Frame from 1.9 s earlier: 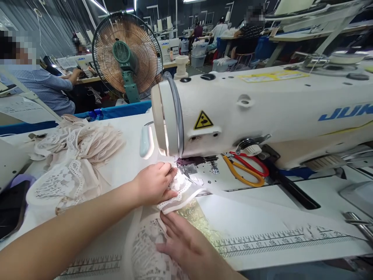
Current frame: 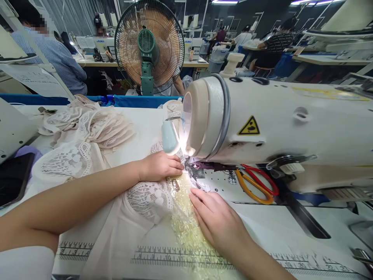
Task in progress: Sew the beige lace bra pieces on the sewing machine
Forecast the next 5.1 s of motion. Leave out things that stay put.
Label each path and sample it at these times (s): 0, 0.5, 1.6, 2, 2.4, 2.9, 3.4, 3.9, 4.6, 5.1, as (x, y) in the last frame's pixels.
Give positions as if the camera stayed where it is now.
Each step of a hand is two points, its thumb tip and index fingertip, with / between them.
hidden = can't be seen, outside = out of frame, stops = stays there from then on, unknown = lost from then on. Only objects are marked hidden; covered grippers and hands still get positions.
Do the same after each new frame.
beige lace bra piece: (154, 183) (150, 188) (165, 197) (166, 196) (164, 192) (171, 187) (169, 172) (170, 165) (169, 162) (167, 156)
left hand: (173, 173)/(182, 176) (173, 190)/(175, 189) (179, 174)/(177, 177) (182, 172)/(179, 175) (179, 167)/(178, 170) (172, 206)/(173, 179) (164, 191)/(169, 163) unknown
right hand: (200, 208)/(189, 195) (203, 213)/(193, 210) (192, 208)/(190, 219) (193, 201)/(192, 211) (192, 195)/(191, 205) (204, 212)/(191, 201) (204, 212)/(188, 183) (187, 197)/(185, 178) (233, 241)/(202, 224) (223, 235)/(194, 219)

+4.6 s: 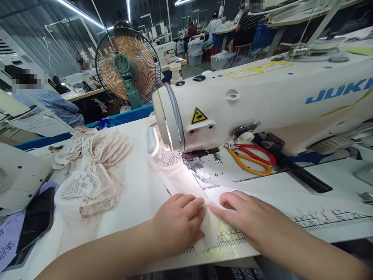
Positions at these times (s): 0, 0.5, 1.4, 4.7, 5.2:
beige lace bra piece: (168, 163) (165, 159) (157, 145) hidden hidden
left hand: (205, 231)/(206, 210) (190, 215)/(192, 210) (183, 188)/(187, 185) unknown
right hand: (244, 220)/(212, 211) (234, 216)/(204, 209) (224, 202)/(192, 180) unknown

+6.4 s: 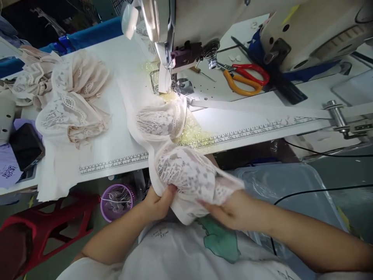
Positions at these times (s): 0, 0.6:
left hand: (179, 188)/(185, 175) (156, 177)/(163, 168)

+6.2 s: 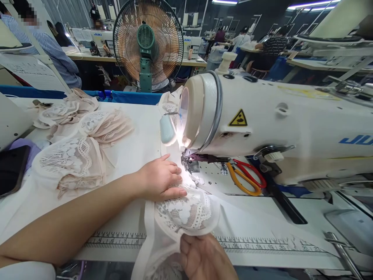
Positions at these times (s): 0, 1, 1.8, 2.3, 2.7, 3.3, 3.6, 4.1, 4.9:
beige lace bra piece: (175, 222) (162, 204) (150, 195) (150, 201) (150, 200) (147, 191) (147, 185) (145, 181) (143, 183)
left hand: (186, 194)/(177, 187) (186, 188)/(178, 171) (170, 184)/(179, 182) (173, 196)/(177, 197) (181, 202)/(187, 194) (178, 188)/(184, 186) (176, 179)/(182, 178) (175, 170)/(182, 170) (160, 179)/(163, 179)
right hand: (208, 238)/(190, 231) (170, 205)/(168, 206) (201, 192)/(189, 180) (198, 198)/(192, 202) (198, 199)/(192, 204) (193, 197)/(188, 197) (189, 193)/(188, 193) (196, 196)/(187, 192) (198, 224)/(188, 218)

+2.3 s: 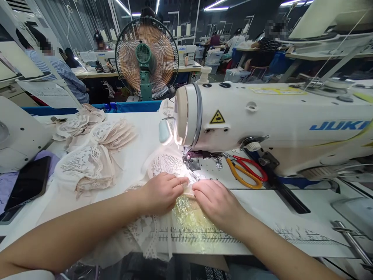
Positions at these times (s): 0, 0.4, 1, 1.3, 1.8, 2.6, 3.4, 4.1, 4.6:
beige lace bra piece: (156, 198) (157, 198) (153, 190) (153, 184) (151, 181) (149, 182) (166, 188) (169, 188) (169, 182)
left hand: (177, 193)/(181, 194) (185, 198)/(190, 191) (181, 186)/(187, 184) (179, 178)/(185, 176) (178, 169)/(184, 169) (165, 178)/(167, 179) (170, 177)/(174, 172) (172, 172)/(178, 167) (173, 165)/(176, 163)
right hand: (200, 194)/(195, 198) (201, 195)/(196, 200) (196, 193)/(192, 194) (192, 190)/(192, 190) (199, 192)/(191, 189) (202, 217)/(192, 213) (191, 196)/(182, 188) (193, 190)/(187, 181) (191, 186)/(187, 173)

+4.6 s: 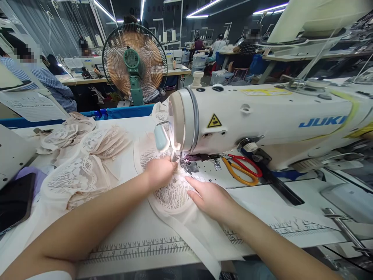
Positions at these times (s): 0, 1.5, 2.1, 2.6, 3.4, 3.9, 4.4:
beige lace bra piece: (168, 188) (169, 169) (167, 166) (166, 161) (166, 153) (164, 150) (161, 146)
left hand: (171, 170)/(173, 167) (160, 178)/(168, 157) (182, 204)/(174, 178) (178, 193)/(171, 169) (171, 170)/(168, 158) (169, 160)/(171, 150) (180, 186)/(182, 179)
right hand: (191, 190)/(185, 177) (183, 191)/(183, 171) (200, 205)/(190, 190) (219, 221)/(201, 212) (207, 201)/(191, 191) (199, 195)/(186, 177) (193, 193)/(185, 174)

